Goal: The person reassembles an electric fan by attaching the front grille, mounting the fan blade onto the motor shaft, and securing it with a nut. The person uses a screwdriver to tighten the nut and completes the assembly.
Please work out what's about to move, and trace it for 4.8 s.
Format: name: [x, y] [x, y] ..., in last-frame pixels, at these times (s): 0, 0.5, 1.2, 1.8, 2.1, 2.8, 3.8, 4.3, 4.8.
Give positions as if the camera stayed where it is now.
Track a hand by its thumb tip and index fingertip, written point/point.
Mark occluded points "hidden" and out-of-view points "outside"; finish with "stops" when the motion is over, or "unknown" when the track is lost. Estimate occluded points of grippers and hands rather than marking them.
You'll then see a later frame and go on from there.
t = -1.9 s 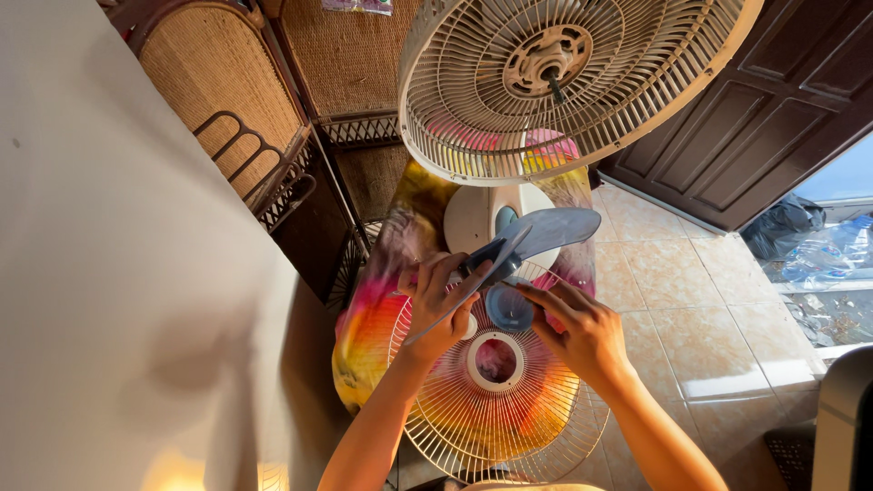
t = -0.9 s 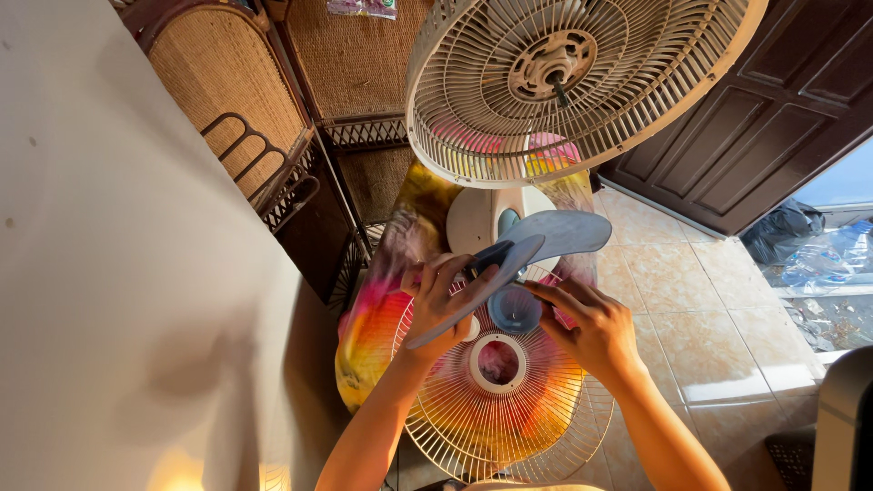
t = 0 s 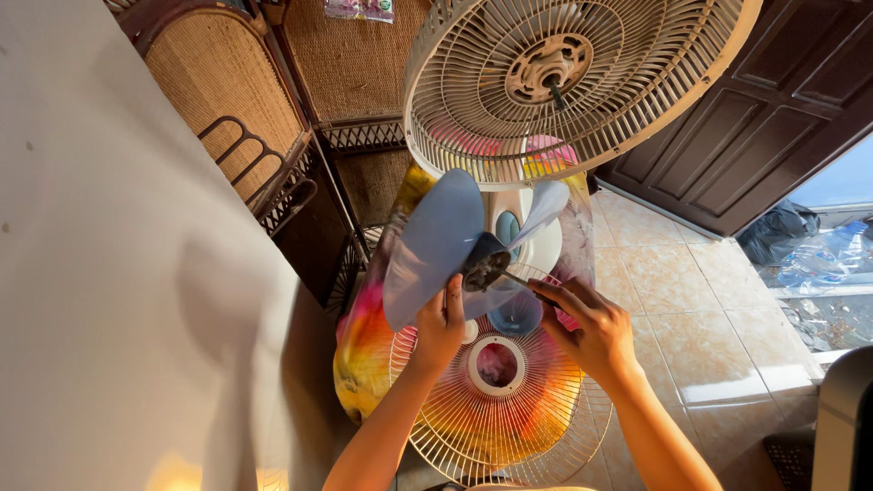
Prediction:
blue three-blade fan propeller: [483, 262] [478, 270] [463, 283] [502, 302] [521, 297] [532, 292] [548, 286] [542, 265] [535, 211]
black-handled screwdriver: [527, 284] [526, 285] [558, 319] [599, 331] [573, 297] [569, 307] [672, 247] [702, 252] [727, 188]
left hand: [458, 284]/[461, 284] [462, 286]/[460, 282] [426, 289]/[446, 285] [477, 319]/[490, 299] [496, 310]/[504, 297] [509, 321]/[510, 310] [520, 307]/[518, 295] [510, 287]/[516, 264] [451, 237]/[497, 237]
right hand: [545, 312]/[532, 283] [540, 312]/[526, 286] [540, 335]/[552, 312] [599, 363]/[587, 336] [559, 324]/[553, 304] [563, 322]/[563, 312] [659, 268]/[680, 262] [641, 262]/[682, 254] [652, 191]/[688, 201]

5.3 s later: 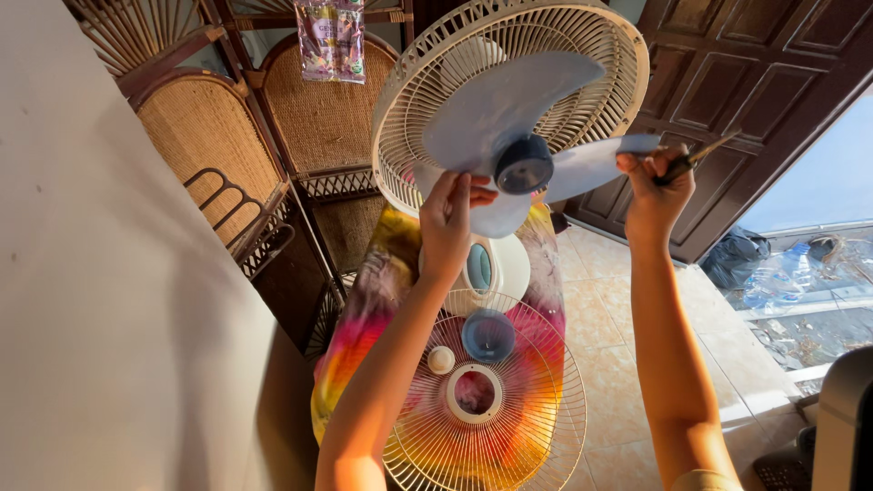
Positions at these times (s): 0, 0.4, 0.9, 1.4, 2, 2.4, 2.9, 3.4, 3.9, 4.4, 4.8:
blue three-blade fan propeller: [522, 165] [520, 152] [517, 141] [520, 137] [521, 156] [516, 157] [514, 155] [504, 158] [510, 152] stops
black-handled screwdriver: [693, 158] [677, 144] [671, 131] [681, 130] [678, 147] [671, 146] [655, 160] [586, 213] [541, 277] [493, 347] [493, 347]
left hand: [466, 182]/[481, 179] [469, 165]/[481, 161] [467, 151]/[480, 153] [468, 144]/[479, 150] [469, 160]/[480, 163] [464, 162]/[474, 167] [470, 152]/[475, 153] [492, 222]/[468, 214] [445, 199]/[444, 204] [427, 195]/[423, 200] [414, 179]/[409, 177]
right hand: [623, 156]/[655, 173] [611, 145]/[645, 159] [607, 135]/[637, 147] [613, 134]/[645, 148] [613, 148]/[643, 162] [605, 149]/[639, 164] [601, 161]/[624, 174] [548, 206]/[564, 227] [505, 279]/[506, 281] [510, 282]/[509, 262] [572, 148]/[593, 132]

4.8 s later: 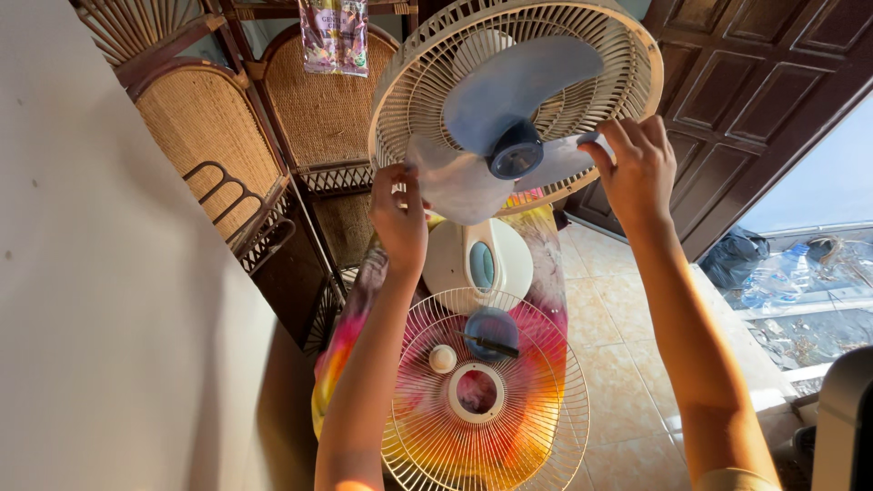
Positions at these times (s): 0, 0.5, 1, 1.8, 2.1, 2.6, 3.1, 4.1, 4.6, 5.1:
left hand: [417, 175]/[411, 172] [439, 211]/[417, 195] [436, 188]/[429, 189] [453, 217]/[423, 201] [433, 199]/[421, 196] [449, 222]/[425, 210] [462, 221]/[447, 192] [428, 217]/[420, 207] [428, 222]/[421, 215] [429, 220]/[421, 217]
right hand: [577, 144]/[599, 129] [539, 187]/[554, 183] [514, 212]/[522, 214] [499, 198]/[494, 201] [533, 198]/[545, 185] [517, 194]/[515, 189] [548, 182]/[564, 169] [538, 181]/[539, 179] [521, 190]/[536, 168] [510, 181]/[542, 133]

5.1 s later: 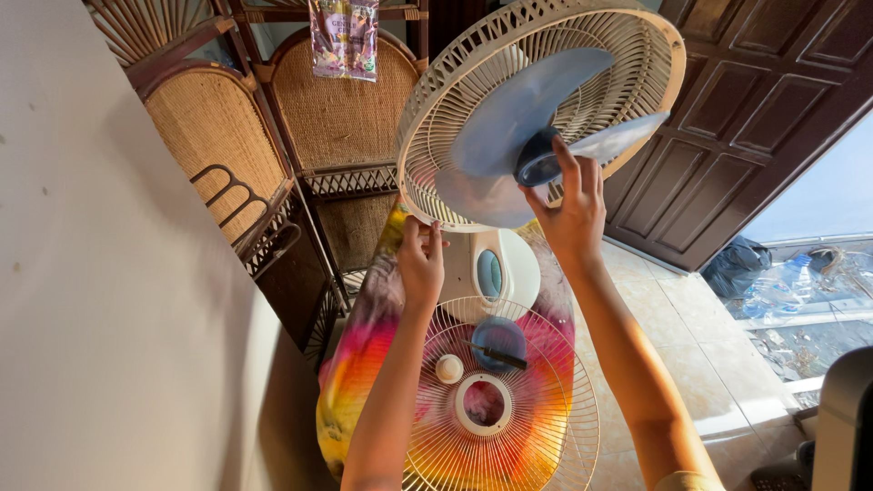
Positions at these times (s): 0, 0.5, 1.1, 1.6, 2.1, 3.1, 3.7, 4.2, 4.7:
left hand: [439, 225]/[431, 222] [442, 232]/[427, 223] [427, 196]/[421, 186] [432, 206]/[424, 190] [431, 209]/[413, 188] [427, 209]/[428, 215] stops
right hand: [523, 188]/[559, 140] [515, 176]/[564, 161] [500, 181]/[556, 129] [523, 165]/[575, 154] [507, 162]/[559, 143] [496, 158]/[554, 145] [500, 170]/[554, 141] [521, 178]/[562, 152] [514, 150]/[551, 141]

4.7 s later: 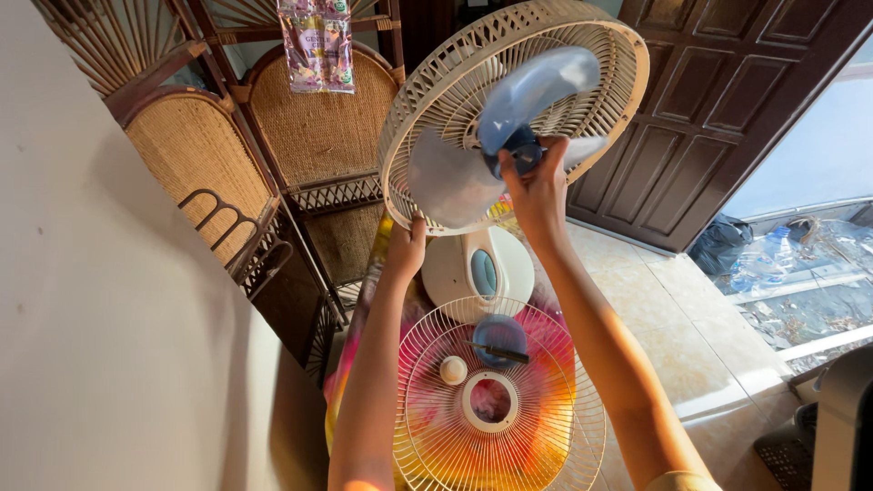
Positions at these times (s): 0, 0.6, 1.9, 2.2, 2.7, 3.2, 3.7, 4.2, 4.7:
blue three-blade fan propeller: [513, 153] [506, 155] [495, 147] [492, 149] [496, 144] [503, 149] [505, 144] [497, 146] [495, 146]
left hand: [421, 217]/[425, 226] [406, 199]/[408, 212] [404, 198]/[408, 208] [405, 200]/[408, 210] [410, 201]/[415, 208] [415, 201]/[419, 208] [414, 202]/[417, 204] [412, 210]/[415, 213] [410, 208]/[414, 211]
right hand: [501, 153]/[536, 142] [502, 190]/[489, 140] [478, 179]/[524, 155] [478, 191]/[488, 147] [487, 183]/[528, 158] [496, 176]/[488, 139] [486, 174]/[524, 137] [476, 171]/[515, 132] [491, 173]/[533, 138]

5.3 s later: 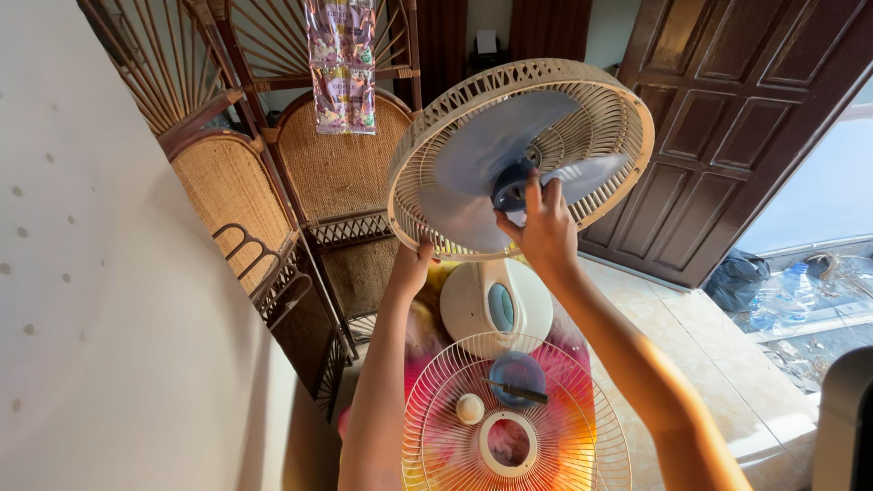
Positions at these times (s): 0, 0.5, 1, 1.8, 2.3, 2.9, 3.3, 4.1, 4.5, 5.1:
left hand: [428, 240]/[430, 246] [429, 244]/[431, 248] [432, 244]/[435, 252] [433, 243]/[437, 254] [433, 244]/[435, 258] [436, 243]/[436, 256] [434, 244]/[437, 258] [437, 245]/[439, 261] [440, 247]/[440, 255] [439, 249]/[441, 265]
right hand: [498, 215]/[533, 171] [503, 220]/[499, 181] [496, 205]/[552, 188] [516, 191]/[545, 210] [495, 202]/[533, 169] [512, 215]/[525, 167] [499, 189]/[539, 190] [495, 187]/[544, 177] [520, 216]/[529, 189] [512, 189]/[543, 196]

